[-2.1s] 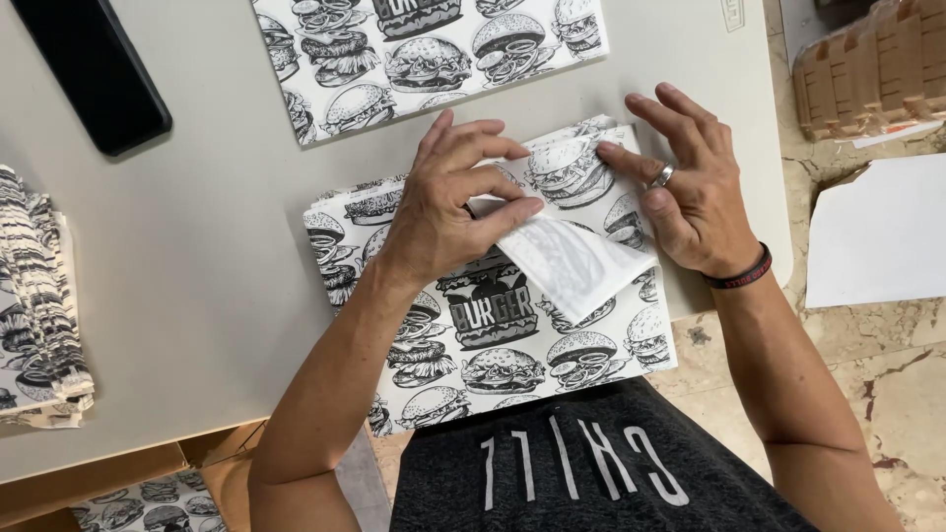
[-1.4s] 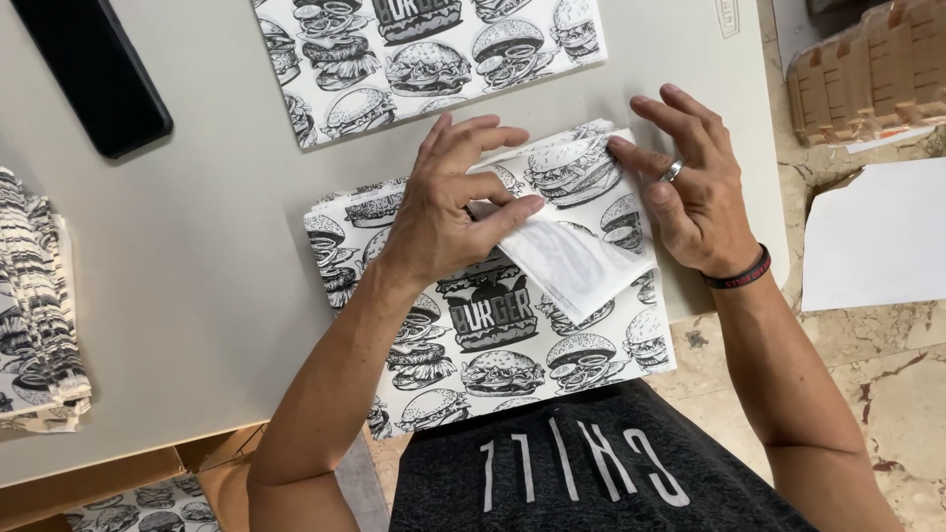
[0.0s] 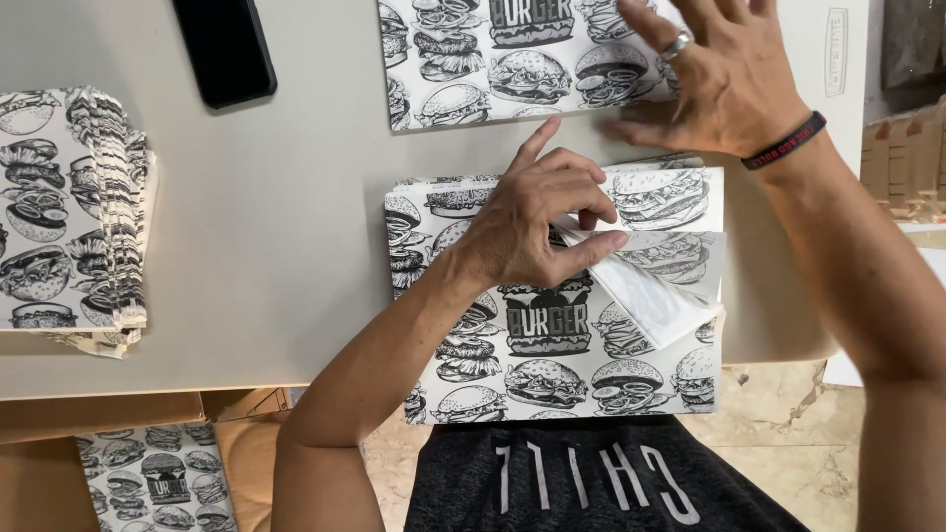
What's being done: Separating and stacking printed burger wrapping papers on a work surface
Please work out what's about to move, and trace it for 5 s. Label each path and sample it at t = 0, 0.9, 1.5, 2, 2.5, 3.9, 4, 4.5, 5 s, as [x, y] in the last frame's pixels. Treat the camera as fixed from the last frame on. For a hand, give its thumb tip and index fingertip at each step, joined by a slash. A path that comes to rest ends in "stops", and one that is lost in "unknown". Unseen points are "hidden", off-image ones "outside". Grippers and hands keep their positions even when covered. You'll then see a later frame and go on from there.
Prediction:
bunch of burger-print wrapping papers: [621, 290] [620, 295] [637, 278] [637, 290] [632, 281] stops
left hand: [620, 243]/[609, 227] [624, 247]/[612, 229] [615, 234]/[597, 244] [635, 242]/[601, 241] [627, 233]/[628, 214] [607, 227]/[610, 231] [612, 231]/[605, 238] [629, 229]/[611, 216] [621, 222]/[626, 202]
right hand: [603, 135]/outside [545, 126]/[530, 30] [818, 198]/[772, 158] [721, 249]/[714, 174] [767, 264]/[742, 168] [740, 238]/[710, 178] [735, 241]/[706, 178] [739, 256]/[726, 167] [711, 244]/[723, 254]

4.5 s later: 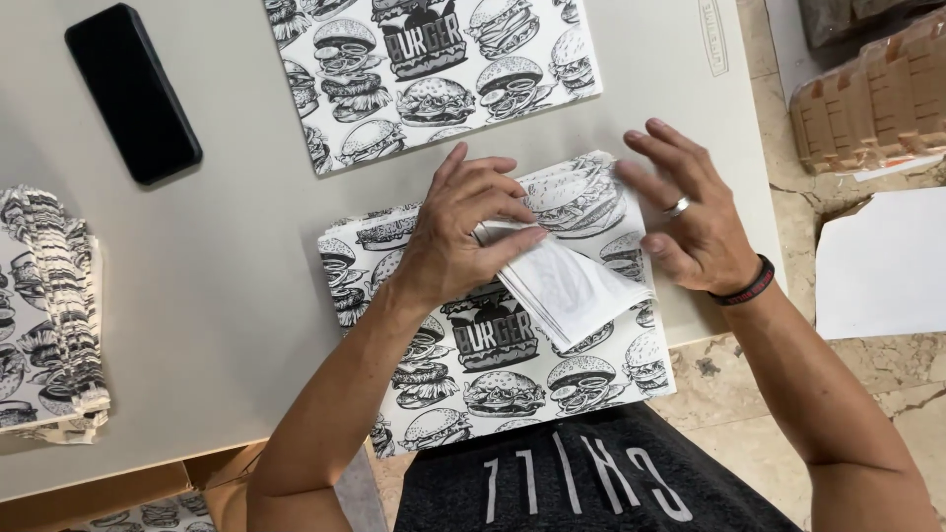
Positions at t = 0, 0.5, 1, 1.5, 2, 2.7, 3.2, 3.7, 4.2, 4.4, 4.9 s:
left hand: [542, 236]/[525, 227] [535, 231]/[536, 211] [545, 247]/[545, 199] [531, 237]/[510, 259] [536, 243]/[528, 230] [537, 240]/[509, 246] [533, 245]/[526, 203] [536, 244]/[512, 245] [530, 238]/[533, 205] [528, 239]/[519, 226] [534, 234]/[535, 211]
right hand: [642, 245]/[616, 165] [620, 237]/[633, 245] [608, 240]/[624, 248] [642, 215]/[617, 182] [646, 233]/[602, 176] [635, 228]/[602, 183] [675, 228]/[625, 179] [638, 228]/[594, 186] [679, 221]/[627, 175] [675, 222]/[621, 180] [613, 239]/[630, 243]

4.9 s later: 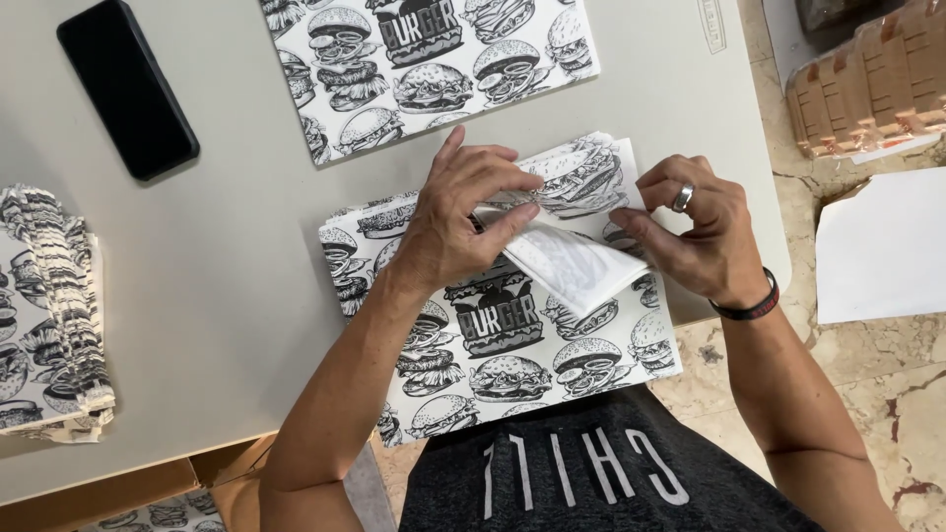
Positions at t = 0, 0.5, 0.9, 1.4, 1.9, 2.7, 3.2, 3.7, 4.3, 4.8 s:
left hand: [539, 212]/[539, 189] [535, 211]/[534, 202] [529, 198]/[513, 222] [544, 224]/[517, 234] [543, 224]/[522, 220] [540, 222]/[508, 233] [543, 222]/[517, 227] [548, 227]/[529, 158] [544, 228]/[518, 231] [541, 219]/[532, 206]
right hand: [617, 215]/[635, 218] [608, 224]/[625, 228] [681, 238]/[630, 184] [643, 203]/[610, 157] [640, 213]/[588, 170] [651, 189]/[613, 155] [640, 206]/[595, 167] [674, 190]/[625, 143] [661, 187]/[617, 154] [636, 201]/[600, 165]

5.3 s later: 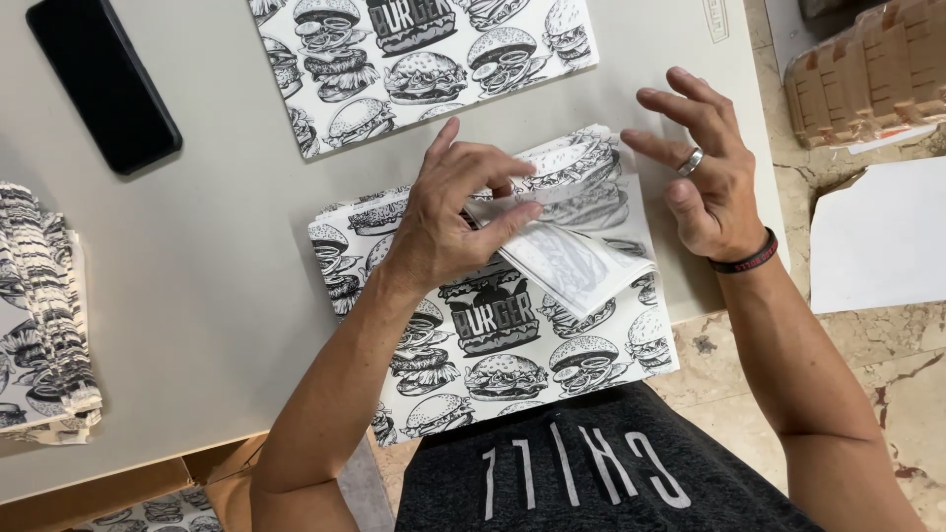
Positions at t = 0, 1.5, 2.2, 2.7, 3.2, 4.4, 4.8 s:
bunch of burger-print wrapping papers: [554, 266] [559, 255] [558, 256] [556, 244] [556, 261] stops
left hand: [538, 214]/[530, 177] [537, 211]/[507, 223] [529, 206]/[525, 195] [531, 197]/[530, 192] [536, 220]/[513, 221] [538, 219]/[526, 205] [537, 219]/[537, 195]
right hand: [675, 187]/[626, 142] [639, 191]/[600, 161] [623, 194]/[627, 165] [664, 215]/[616, 210] [635, 199]/[606, 155] [626, 237]/[625, 199] [608, 224]/[641, 230]

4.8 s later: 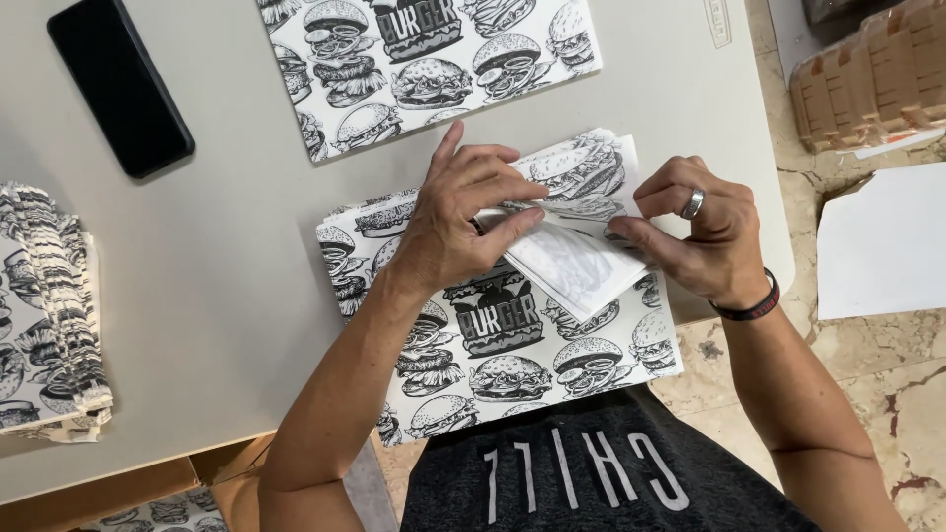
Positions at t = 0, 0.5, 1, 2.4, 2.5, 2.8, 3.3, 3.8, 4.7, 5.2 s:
left hand: [541, 220]/[541, 197] [545, 228]/[513, 231] [539, 213]/[532, 188] [542, 215]/[513, 224] [542, 214]/[513, 223] [543, 212]/[516, 221] [531, 207]/[505, 223] [541, 213]/[512, 223] [542, 208]/[507, 227] [551, 211]/[514, 219]
right hand: [611, 225]/[644, 232] [637, 192]/[615, 156] [673, 200]/[623, 147] [654, 186]/[613, 157] [651, 188]/[612, 156] [647, 197]/[601, 163] [677, 184]/[622, 156] [638, 200]/[593, 171] [659, 169]/[620, 133] [629, 192]/[590, 164]

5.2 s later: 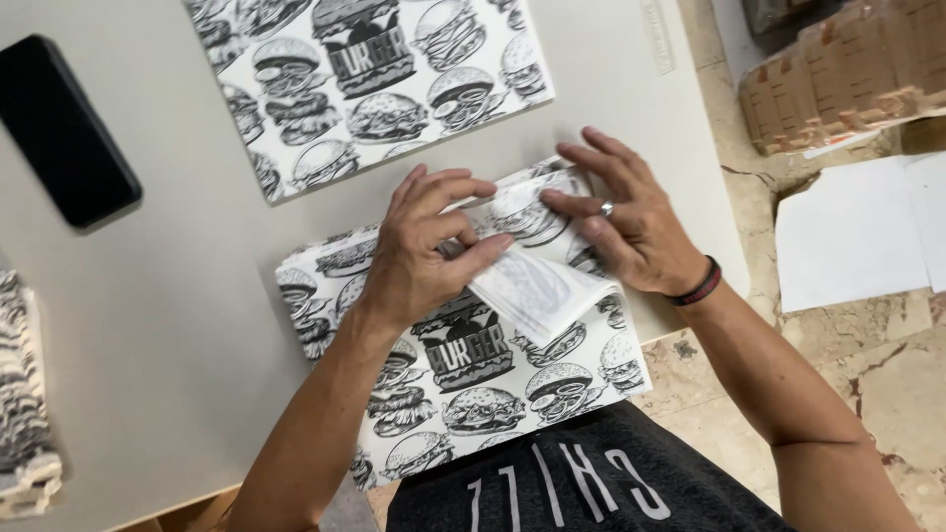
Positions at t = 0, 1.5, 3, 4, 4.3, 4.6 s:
left hand: [511, 244]/[475, 253] [503, 241]/[471, 261] [506, 251]/[489, 217] [507, 245]/[488, 240] [506, 246]/[502, 211] [509, 250]/[514, 230]
right hand: [585, 223]/[546, 194] [604, 194]/[573, 168] [621, 204]/[575, 170] [585, 216]/[590, 217] [577, 232]/[586, 238] [571, 234]/[590, 244]

